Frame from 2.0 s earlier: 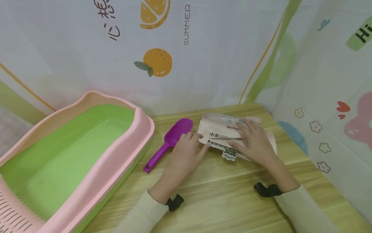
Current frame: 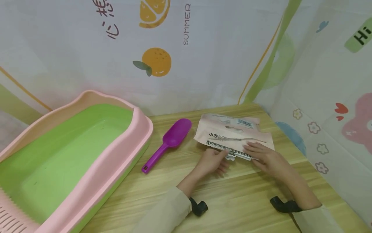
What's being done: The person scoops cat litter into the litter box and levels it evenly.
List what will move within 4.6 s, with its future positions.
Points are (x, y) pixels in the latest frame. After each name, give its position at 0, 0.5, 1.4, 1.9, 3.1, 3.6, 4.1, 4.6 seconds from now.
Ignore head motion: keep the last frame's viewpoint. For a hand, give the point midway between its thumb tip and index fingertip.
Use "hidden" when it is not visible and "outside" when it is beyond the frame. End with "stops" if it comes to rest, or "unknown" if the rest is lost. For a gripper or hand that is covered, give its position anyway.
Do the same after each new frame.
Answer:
black and white bag clip: (230, 151) (229, 151) (230, 152) (230, 152) (231, 160) (224, 166) (215, 165) (205, 164)
left hand: (226, 156) (229, 154) (228, 152) (227, 152) (227, 160) (220, 167) (212, 167) (201, 166)

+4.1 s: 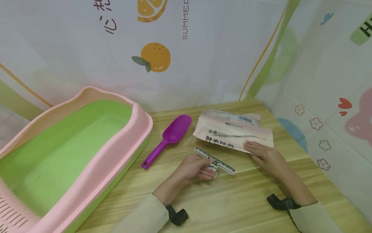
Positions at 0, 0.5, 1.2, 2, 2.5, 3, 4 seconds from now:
black and white bag clip: (214, 162) (204, 161) (199, 163) stops
left hand: (211, 164) (201, 163) (195, 166) (194, 168) (191, 168) (190, 166) (194, 141)

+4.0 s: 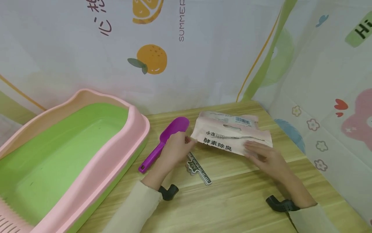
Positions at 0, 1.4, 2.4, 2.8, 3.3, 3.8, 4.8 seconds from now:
pale pink cat litter bag: (231, 133) (232, 135) (234, 135) (234, 134) (234, 134) (232, 135) (232, 142)
left hand: (192, 143) (194, 125) (195, 128) (196, 126) (195, 131) (195, 133) (201, 135)
right hand: (244, 152) (268, 139) (269, 142) (271, 142) (272, 147) (276, 158) (270, 172)

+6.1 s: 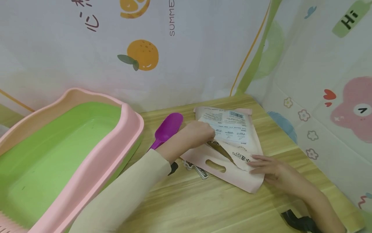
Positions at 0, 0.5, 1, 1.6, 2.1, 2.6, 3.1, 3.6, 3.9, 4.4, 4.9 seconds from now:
pale pink cat litter bag: (227, 141) (226, 140) (227, 140) (226, 135) stops
right hand: (254, 177) (247, 175) (238, 160) (230, 151) (227, 144) (228, 141) (227, 141) (229, 141) (229, 138) (220, 140) (223, 140)

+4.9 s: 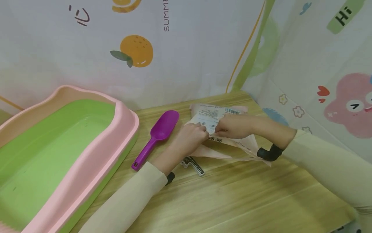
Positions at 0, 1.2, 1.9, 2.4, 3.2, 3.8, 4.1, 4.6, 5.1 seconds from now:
left hand: (202, 137) (208, 133) (205, 142) (202, 145) (200, 144) (195, 146) (192, 147) (190, 149) (184, 149)
right hand: (219, 137) (220, 133) (227, 132) (229, 127) (229, 132) (233, 116) (232, 108) (232, 105) (225, 107)

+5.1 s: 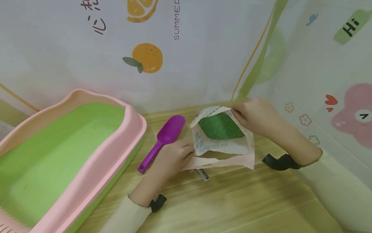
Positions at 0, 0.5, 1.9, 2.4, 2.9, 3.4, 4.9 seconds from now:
purple plastic scoop: (164, 139) (163, 139) (162, 136) (161, 145) (181, 152) (193, 145) (201, 143)
left hand: (190, 153) (153, 151) (149, 154) (148, 167) (165, 172) (176, 163) (191, 154)

